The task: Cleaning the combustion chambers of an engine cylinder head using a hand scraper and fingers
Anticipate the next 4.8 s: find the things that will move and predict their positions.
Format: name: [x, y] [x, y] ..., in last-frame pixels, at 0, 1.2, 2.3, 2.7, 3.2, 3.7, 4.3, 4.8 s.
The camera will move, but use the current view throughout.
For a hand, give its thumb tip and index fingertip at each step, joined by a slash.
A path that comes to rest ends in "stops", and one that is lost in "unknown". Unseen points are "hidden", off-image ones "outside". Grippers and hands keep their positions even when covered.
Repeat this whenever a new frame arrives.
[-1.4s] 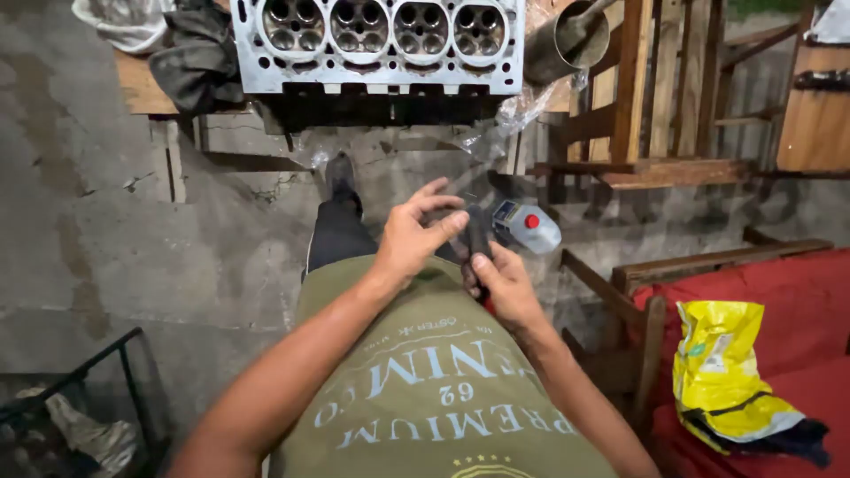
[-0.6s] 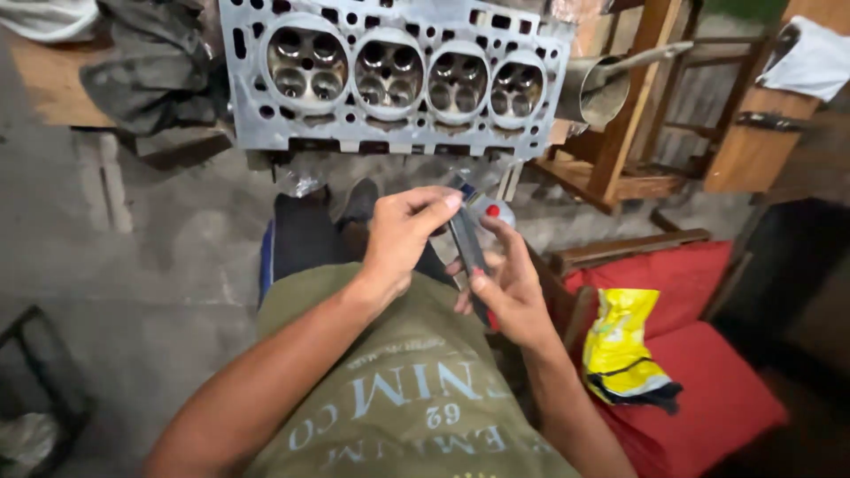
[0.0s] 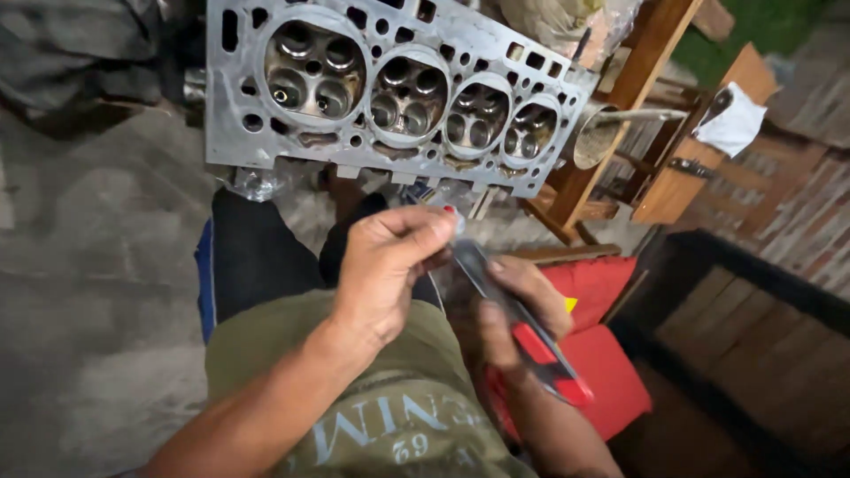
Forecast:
black and red utility knife: [521, 323] [610, 186] [606, 157] [601, 137] [583, 142] [598, 118] [587, 145] [557, 183]
left hand: [455, 224]/[447, 222] [467, 243]/[465, 218] [496, 212]/[520, 190] [497, 207]/[503, 188] [484, 218]/[513, 188] [488, 215]/[504, 193] [488, 214]/[500, 202] [476, 216]/[505, 196]
right hand: [474, 302]/[491, 267] [620, 181]/[585, 150] [583, 142]/[585, 132] [565, 116]/[569, 106] [542, 124]/[545, 117] [552, 99]/[554, 104] [548, 131]/[550, 118] [522, 182]/[516, 155]

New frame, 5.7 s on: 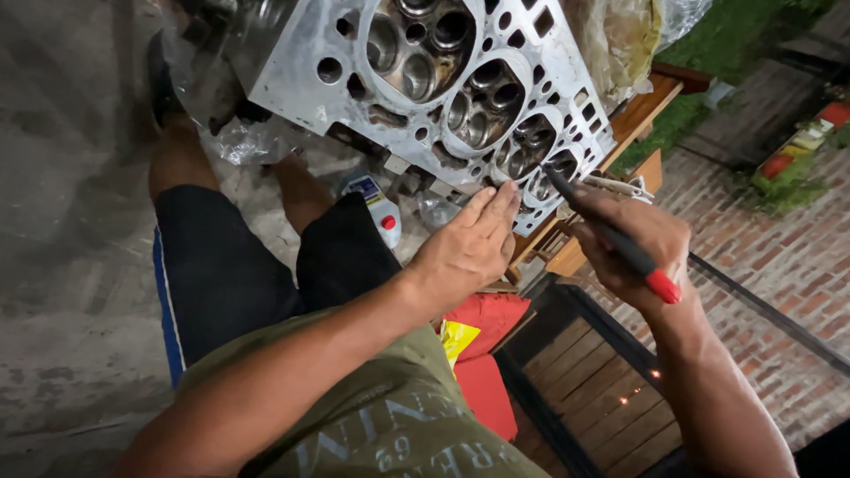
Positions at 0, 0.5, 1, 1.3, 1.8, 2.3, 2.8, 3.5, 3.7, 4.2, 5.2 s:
black and red utility knife: [612, 235] [614, 237] [616, 232] [615, 231] [589, 240] [569, 245] [564, 246] [592, 236] [600, 234] [609, 221] [622, 204]
left hand: [498, 240]/[503, 226] [493, 246]/[513, 218] [482, 246]/[509, 223] [482, 246]/[509, 222] [496, 240]/[504, 223] [501, 243]/[507, 226] [502, 236]/[508, 224] [487, 246]/[494, 232] stops
right hand: [577, 228]/[580, 202] [574, 225]/[576, 199] [586, 215]/[581, 195] [587, 218]/[580, 195] [566, 237]/[568, 212] [551, 231]/[551, 210] [540, 230]/[551, 206] [557, 226]/[567, 197] [560, 226]/[572, 196] [566, 217]/[570, 186] [576, 202]/[577, 169]

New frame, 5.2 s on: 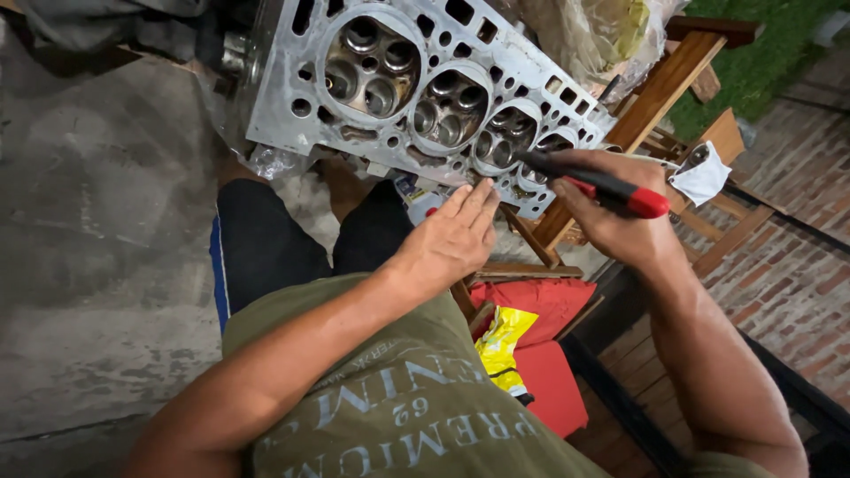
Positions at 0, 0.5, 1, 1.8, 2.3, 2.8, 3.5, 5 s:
black and red utility knife: [594, 185] [593, 188] [588, 190] [579, 195] [585, 192] [598, 188] [609, 174] [590, 227]
left hand: [483, 233]/[489, 220] [484, 232]/[489, 221] [484, 232]/[489, 221] [482, 235]/[488, 222] [479, 241]/[484, 225] [477, 241]/[482, 226] [472, 238]/[477, 227] [433, 236]/[446, 216]
right hand: [550, 186]/[547, 155] [550, 190]/[547, 161] [548, 191]/[543, 161] [540, 198]/[537, 166] [544, 195]/[543, 165] [550, 180]/[550, 160] [589, 155]/[583, 149] [577, 222]/[579, 199]

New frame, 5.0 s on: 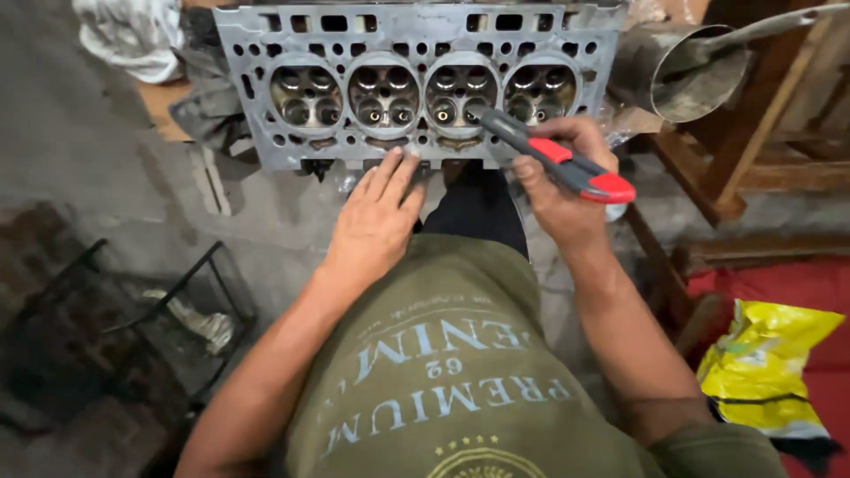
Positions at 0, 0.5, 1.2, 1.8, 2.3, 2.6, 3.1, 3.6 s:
black and red utility knife: [555, 157] [545, 159] [457, 156] [462, 156] [458, 155] [458, 154] [462, 156] [475, 142]
left hand: [414, 207]/[422, 186] [407, 210]/[418, 189] [385, 202]/[394, 186] stops
right hand: [515, 155]/[539, 127] [497, 136]/[520, 130] [429, 136]/[438, 117] [429, 140]/[436, 124] [429, 134]/[435, 115] [430, 132]/[437, 113] [427, 145]/[433, 125] [445, 128]/[448, 112]

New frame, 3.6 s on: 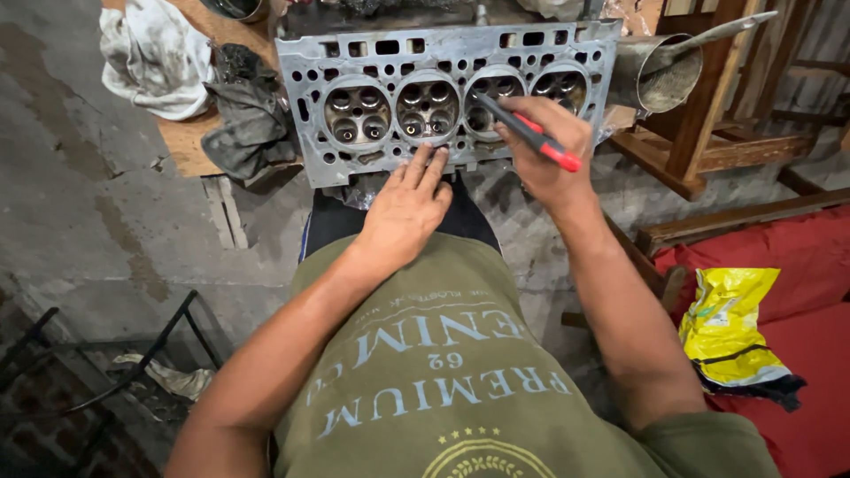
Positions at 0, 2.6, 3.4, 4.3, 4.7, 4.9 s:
black and red utility knife: [527, 133] [563, 144] [487, 153] [466, 143] [464, 152] [458, 157]
right hand: [498, 124]/[501, 109] [538, 143]/[537, 110] [447, 146]/[453, 127] [429, 136]/[433, 119] [431, 142]/[436, 126] [429, 143]/[434, 127]

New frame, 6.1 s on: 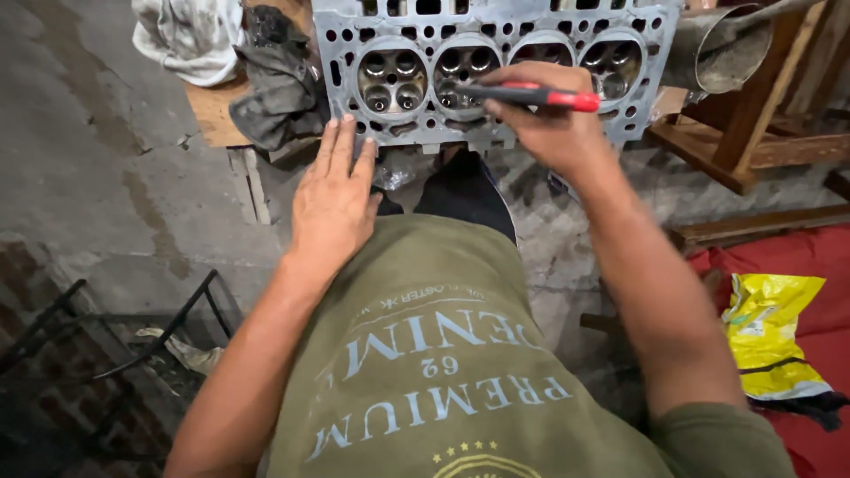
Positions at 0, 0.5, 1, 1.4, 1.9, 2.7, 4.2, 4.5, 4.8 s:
black and red utility knife: [527, 97] [522, 114] [529, 113] [524, 123] [528, 119] [553, 120] [517, 113] [523, 108] [544, 81]
left hand: [376, 198]/[369, 141] [376, 199]/[370, 141] [375, 198]/[370, 140] [375, 202]/[368, 143] [375, 202]/[370, 144] [396, 180]/[397, 154] [463, 171]/[454, 147] [466, 173]/[455, 145] [471, 173]/[460, 143]
right hand: [483, 111]/[482, 88] [478, 115]/[479, 95] [487, 113]/[494, 96] [476, 118]/[485, 105] [481, 121]/[488, 105] [512, 123]/[514, 90] [503, 124]/[499, 101] [507, 115]/[499, 98] [533, 89]/[511, 80]

